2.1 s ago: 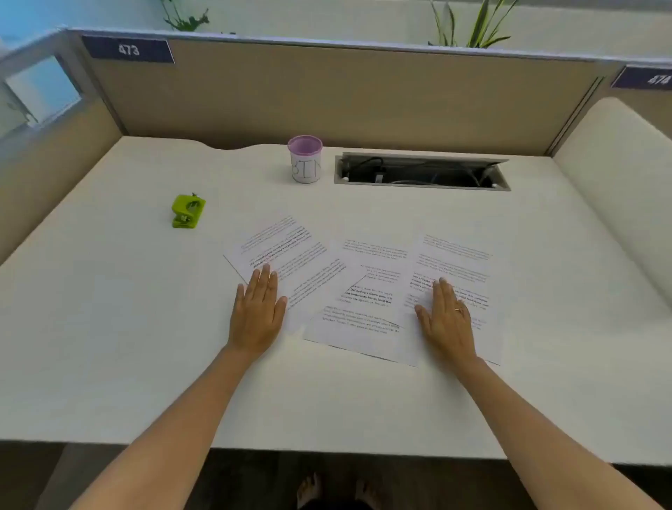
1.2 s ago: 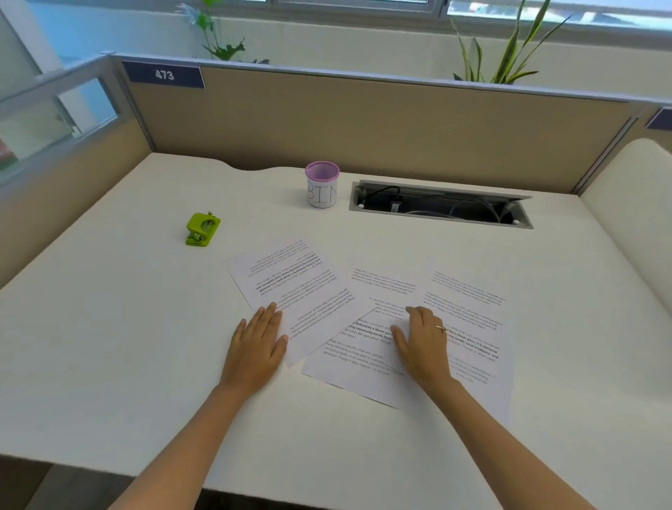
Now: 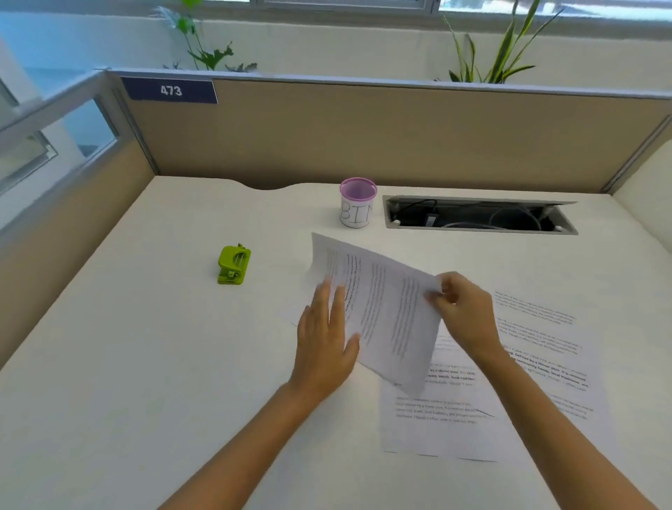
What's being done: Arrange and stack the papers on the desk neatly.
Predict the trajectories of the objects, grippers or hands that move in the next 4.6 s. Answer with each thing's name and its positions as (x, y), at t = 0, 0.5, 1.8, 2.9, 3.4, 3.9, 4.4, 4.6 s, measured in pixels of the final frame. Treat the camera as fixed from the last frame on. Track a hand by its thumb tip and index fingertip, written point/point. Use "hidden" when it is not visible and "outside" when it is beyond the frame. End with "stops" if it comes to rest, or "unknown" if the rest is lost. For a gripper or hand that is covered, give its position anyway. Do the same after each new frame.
printed paper sheet: (376, 313) (376, 277) (389, 334) hidden hidden hidden hidden hidden
printed paper sheet: (546, 363) (546, 363) (529, 356) (389, 336) (388, 339) (390, 338) (387, 342) (348, 348)
printed paper sheet: (443, 384) (443, 384) (443, 384) (443, 384) (443, 384) (473, 360) (489, 235) (425, 308)
left hand: (363, 331)/(342, 283) (341, 259)/(346, 266) (361, 325)/(359, 319) (357, 328)/(358, 321) (356, 328)/(356, 320) (357, 328)/(356, 321) (354, 323)/(356, 322) (342, 304)/(356, 317)
right hand: (430, 290)/(430, 292) (424, 209)/(428, 195) (568, 354)/(584, 357) (432, 314)/(437, 304) (457, 344)/(484, 327) (483, 332)/(490, 336) (521, 209)/(526, 208) (449, 270)/(458, 276)

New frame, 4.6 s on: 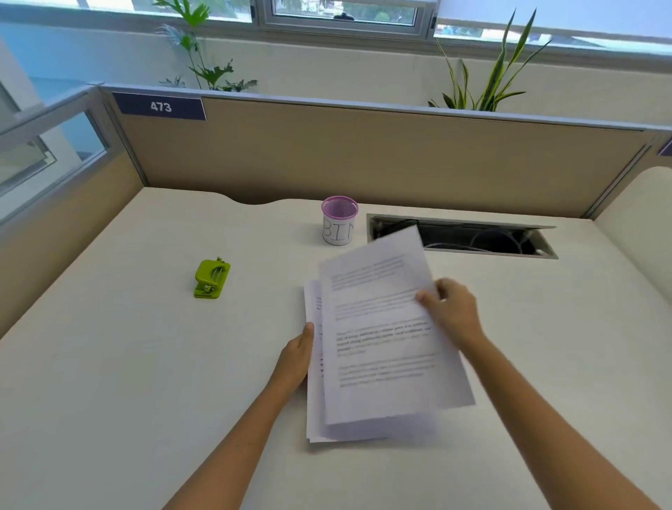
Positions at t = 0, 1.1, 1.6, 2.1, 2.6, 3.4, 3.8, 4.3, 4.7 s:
printed paper sheet: (388, 331) (378, 274) (395, 282) (421, 302) (393, 279) (413, 275) (418, 279) (419, 247) (401, 278)
left hand: (312, 323)/(328, 336) (350, 283)/(348, 270) (334, 273)/(286, 228) (339, 275)/(347, 273) (312, 270)/(320, 260) (311, 277)/(262, 217) (355, 267)/(367, 263) (348, 246)/(359, 242) (351, 289)/(350, 278)
right hand: (419, 292)/(429, 299) (399, 289)/(399, 281) (403, 295)/(407, 291) (443, 278)/(450, 277) (438, 290)/(433, 280) (437, 282)/(438, 285) (447, 238)/(441, 234) (430, 251)/(423, 237) (392, 293)/(391, 281)

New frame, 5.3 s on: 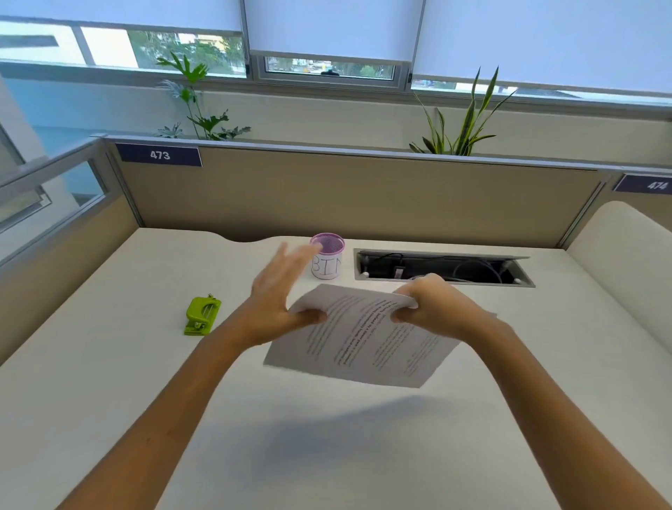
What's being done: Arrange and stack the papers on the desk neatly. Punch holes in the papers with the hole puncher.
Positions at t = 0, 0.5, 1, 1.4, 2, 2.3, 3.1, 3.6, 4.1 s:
printed paper sheet: (362, 336) (359, 307) (361, 333) (372, 329) (369, 298) (339, 303) (262, 328) (256, 328) (257, 336)
left hand: (329, 309)/(325, 251) (298, 295)/(306, 284) (312, 348)/(311, 334) (315, 339)/(314, 333) (331, 348)/(328, 332) (277, 352)/(279, 343) (194, 302)/(192, 310) (197, 309)/(195, 315) (200, 320)/(196, 326)
right hand: (394, 313)/(392, 321) (441, 291)/(437, 274) (397, 357)/(402, 339) (442, 333)/(440, 325) (395, 337)/(400, 317) (363, 328)/(366, 316) (286, 329)/(286, 328) (280, 324)/(282, 324) (282, 331)/(284, 332)

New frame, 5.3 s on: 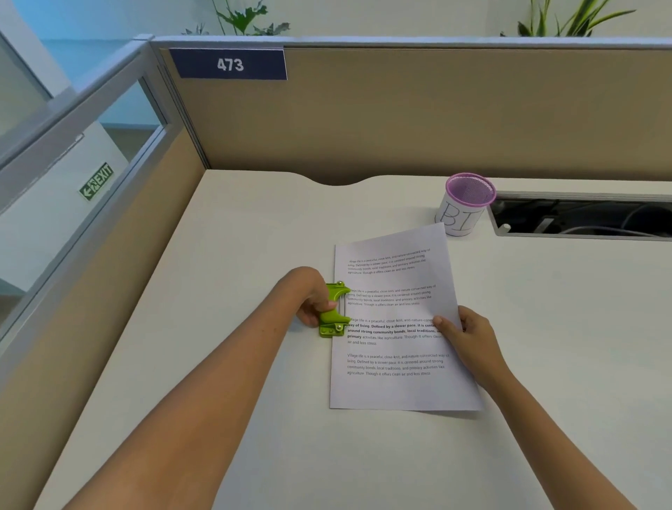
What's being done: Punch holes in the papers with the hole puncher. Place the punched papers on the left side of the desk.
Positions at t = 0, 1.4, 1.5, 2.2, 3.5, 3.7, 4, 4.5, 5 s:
printed paper sheet: (399, 321) (398, 318) (405, 317) (461, 297) (262, 255) (242, 249) (231, 249) stops
left hand: (332, 306)/(317, 317) (338, 305)/(323, 310) (339, 304)/(322, 310) (366, 333)/(352, 322) (192, 317)/(188, 308) (178, 294)/(176, 289) (171, 282)/(173, 275) (176, 277)/(163, 272) (177, 278)/(163, 275)
right hand: (435, 317)/(436, 320) (437, 318)/(438, 324) (443, 318)/(443, 320) (517, 315)/(513, 316) (296, 292)/(298, 289) (269, 277)/(276, 274) (254, 269)/(263, 263) (247, 267)/(271, 262) (248, 268)/(272, 270)

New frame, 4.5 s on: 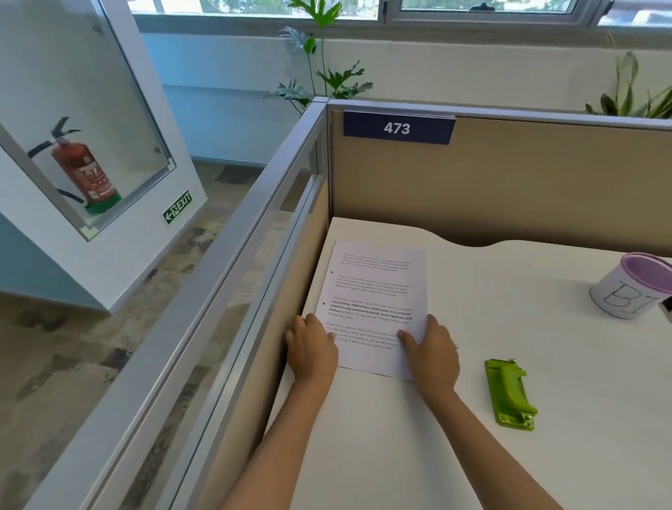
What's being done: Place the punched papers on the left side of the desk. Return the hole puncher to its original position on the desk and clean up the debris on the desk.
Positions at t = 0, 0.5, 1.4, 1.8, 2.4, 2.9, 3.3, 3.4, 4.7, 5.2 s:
green hole puncher: (510, 393) (510, 393) (510, 393) (517, 395) (501, 415) (532, 441) (488, 395) (483, 388) (472, 354) (472, 354)
left hand: (330, 331)/(314, 323) (331, 333)/(313, 326) (493, 380)/(476, 380) (532, 390)/(491, 377) (484, 418)/(506, 425) (529, 449)/(559, 438) (479, 388)/(479, 391) (480, 380)/(470, 379) (479, 398)/(465, 385) (476, 448)/(462, 423)
right hand: (404, 330)/(424, 326) (405, 330)/(425, 335) (594, 441)/(595, 428) outside outside outside outside outside (641, 506)/(630, 485) (511, 389)/(498, 383)

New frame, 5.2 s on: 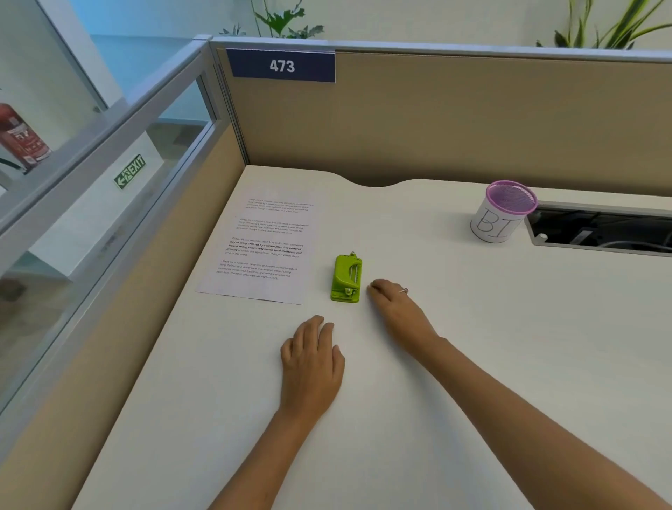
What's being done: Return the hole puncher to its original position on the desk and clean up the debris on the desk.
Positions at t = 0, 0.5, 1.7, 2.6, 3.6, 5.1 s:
tiny paper scrap: (371, 288) (387, 312) (438, 314) (517, 189) hidden hidden
tiny paper scrap: (375, 327) (375, 327) (375, 327) (375, 327) (426, 325) (419, 323)
left hand: (331, 349)/(327, 333) (330, 351)/(326, 333) (375, 361)/(365, 338) (430, 344)/(399, 299) stops
right hand: (367, 302)/(363, 299) (410, 341)/(393, 313) (442, 320)/(438, 317) (530, 188)/(518, 191) (430, 325)/(424, 327) (427, 319)/(426, 325)

